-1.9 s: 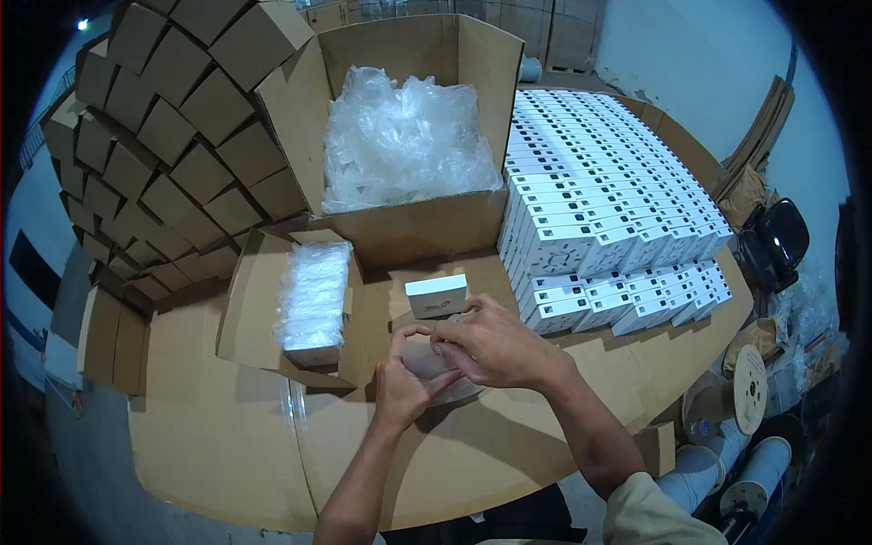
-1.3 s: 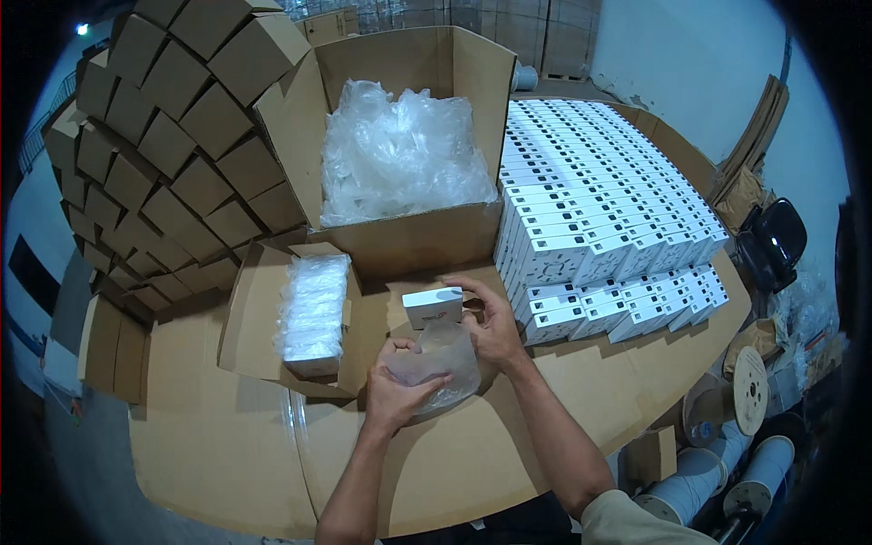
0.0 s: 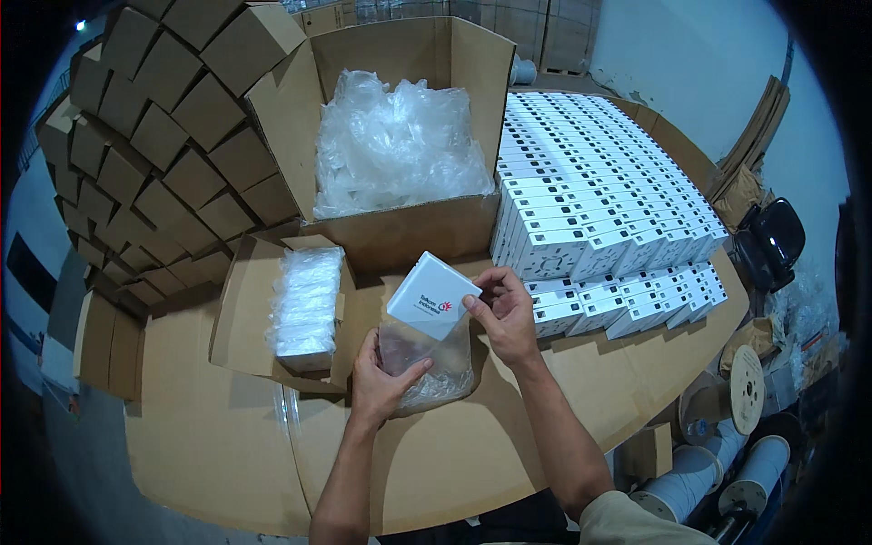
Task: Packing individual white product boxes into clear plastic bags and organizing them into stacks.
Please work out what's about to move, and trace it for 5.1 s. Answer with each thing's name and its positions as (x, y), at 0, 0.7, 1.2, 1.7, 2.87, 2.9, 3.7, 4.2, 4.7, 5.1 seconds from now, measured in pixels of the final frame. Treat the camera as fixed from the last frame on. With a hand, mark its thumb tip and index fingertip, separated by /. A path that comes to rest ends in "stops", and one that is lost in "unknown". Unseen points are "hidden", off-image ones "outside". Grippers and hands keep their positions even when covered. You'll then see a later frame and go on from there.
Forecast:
white product box: (433, 296) (430, 323) (417, 332) (428, 343) (428, 342) (428, 342) (427, 343) (433, 340) (422, 341) (344, 309)
clear plastic bag: (428, 361) (429, 358) (423, 354) (426, 341) (428, 341) (428, 341) (419, 342) (432, 340) (422, 341) (339, 308)
left hand: (431, 362)/(407, 337) (432, 357)/(402, 335) (403, 335)/(393, 332) (389, 328)/(394, 328) (412, 338)/(408, 333) (410, 337)/(406, 332) (401, 330)/(386, 328) (426, 347)/(423, 332) (428, 351)/(405, 321) (437, 433)/(401, 392)
right hand: (466, 300)/(476, 283) (457, 312)/(465, 296) (444, 316)/(446, 301) (449, 306)/(436, 301) (447, 333)/(443, 328) (448, 332)/(446, 329) (442, 340)/(430, 330) (443, 338)/(435, 327) (449, 339)/(439, 321) (390, 326)/(387, 301)

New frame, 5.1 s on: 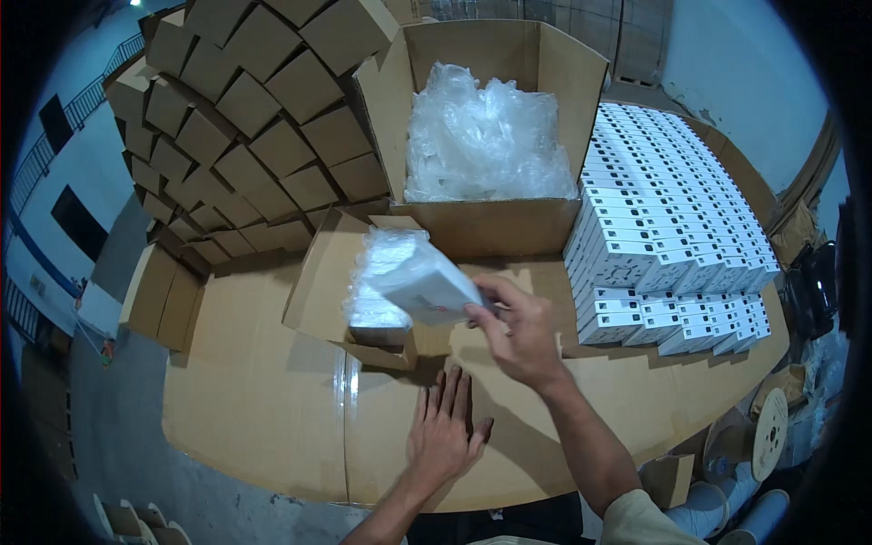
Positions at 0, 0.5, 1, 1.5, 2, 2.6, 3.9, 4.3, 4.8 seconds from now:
white product box: (429, 287) (368, 331) (374, 344) stops
clear plastic bag: (425, 286) (361, 329) (372, 344) (379, 342) stops
white product box: hidden hidden hidden hidden (776, 327) (759, 339) (632, 372) (537, 338) (509, 284)
left hand: (488, 421)/(462, 377) (479, 455)/(455, 415) (478, 454)/(453, 415) (482, 433)/(464, 396) (504, 337)/(495, 298) (492, 326)/(485, 292) (538, 363)/(546, 351) (507, 317)/(515, 330) (490, 307)/(475, 281)
right hand: (470, 310)/(470, 286) (404, 349)/(384, 327) (406, 380)/(383, 345) (447, 380)/(425, 337) (633, 365)/(638, 329) (750, 360)/(760, 334) (633, 377)/(633, 352) (548, 350)/(544, 327) (527, 305)/(534, 288)

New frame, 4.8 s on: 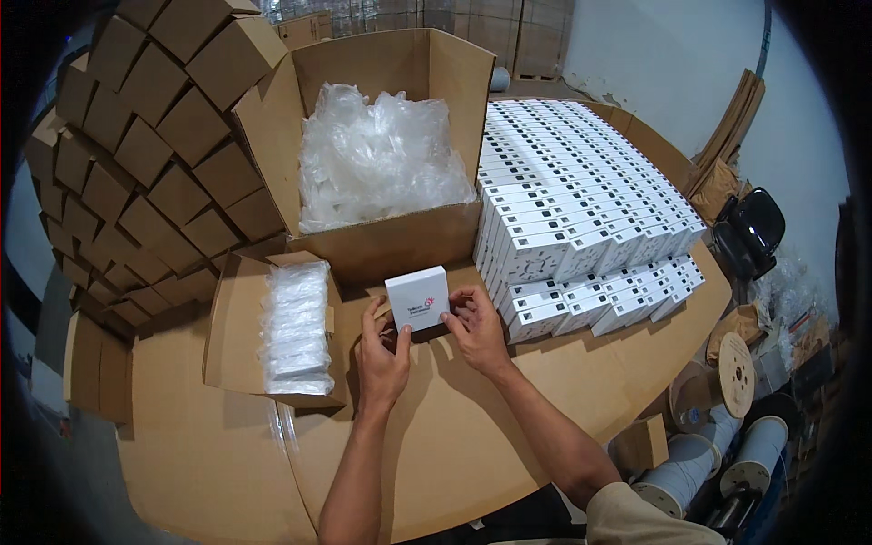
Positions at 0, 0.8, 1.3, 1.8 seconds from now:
left hand: (405, 325)/(385, 302) (398, 334)/(387, 310) (389, 345)/(376, 306) (402, 134)/(386, 127)

